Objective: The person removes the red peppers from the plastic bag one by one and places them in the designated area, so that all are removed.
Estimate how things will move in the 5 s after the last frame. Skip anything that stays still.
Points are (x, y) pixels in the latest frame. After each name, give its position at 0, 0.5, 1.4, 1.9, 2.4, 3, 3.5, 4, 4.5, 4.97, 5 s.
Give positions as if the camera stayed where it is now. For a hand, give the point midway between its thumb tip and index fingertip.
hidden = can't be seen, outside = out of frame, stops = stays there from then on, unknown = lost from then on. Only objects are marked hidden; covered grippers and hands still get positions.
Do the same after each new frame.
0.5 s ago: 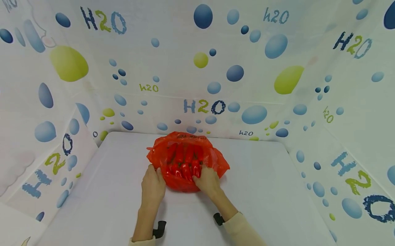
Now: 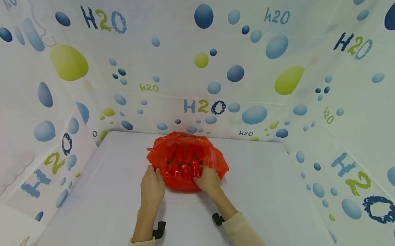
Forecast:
red chili pepper: (197, 169) (198, 168) (199, 164) (200, 161) (208, 158) (222, 154) (229, 153) stops
right hand: (193, 174) (193, 172) (195, 167) (197, 166) (204, 163) (218, 159) (225, 157) stops

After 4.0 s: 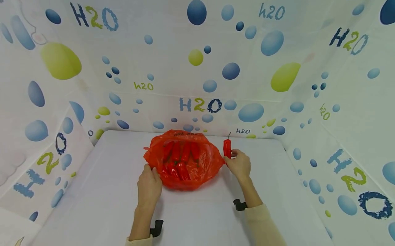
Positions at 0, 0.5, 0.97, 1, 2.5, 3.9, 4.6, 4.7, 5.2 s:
right hand: (223, 153) (224, 155) (223, 155) (222, 156) (216, 139) (182, 167) (179, 175) stops

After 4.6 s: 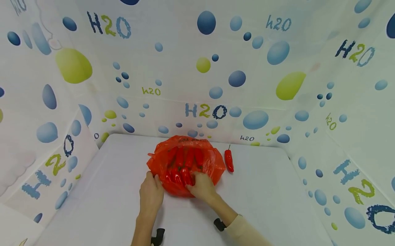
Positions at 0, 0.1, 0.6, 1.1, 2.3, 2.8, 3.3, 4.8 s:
red chili pepper: (188, 177) (188, 177) (187, 177) (188, 175) (195, 163) (207, 155) (219, 152) (238, 158)
right hand: (183, 181) (183, 180) (183, 181) (183, 177) (191, 165) (203, 158) (215, 155) (234, 157)

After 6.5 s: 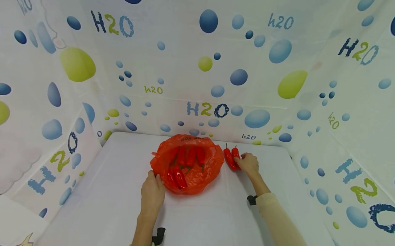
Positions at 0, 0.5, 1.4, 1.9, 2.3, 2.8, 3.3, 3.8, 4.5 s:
red chili pepper: (180, 178) (180, 178) (180, 178) (180, 178) (180, 178) (180, 178) (181, 177) (180, 176) (185, 170)
right hand: (234, 158) (230, 145) (199, 156) (185, 170) (178, 180) (177, 182) (179, 182) (180, 182) (184, 176)

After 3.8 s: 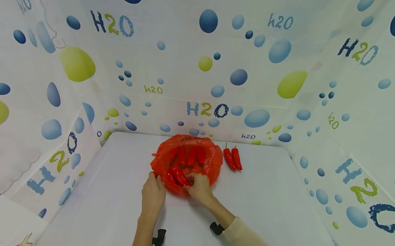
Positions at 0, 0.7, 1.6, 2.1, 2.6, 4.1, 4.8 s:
red chili pepper: (180, 176) (185, 170) (198, 160) (209, 155) (224, 149) (244, 156) (243, 158)
right hand: (180, 182) (184, 176) (196, 168) (208, 162) (222, 156) (241, 163) (241, 164)

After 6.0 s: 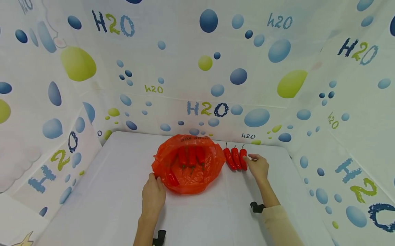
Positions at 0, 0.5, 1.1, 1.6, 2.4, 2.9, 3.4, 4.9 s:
red chili pepper: (173, 178) (173, 178) (173, 178) (173, 178) (173, 178) (173, 180) (173, 179) (184, 170)
right hand: (243, 156) (236, 148) (216, 149) (200, 157) (179, 176) (174, 182) (173, 185) (184, 176)

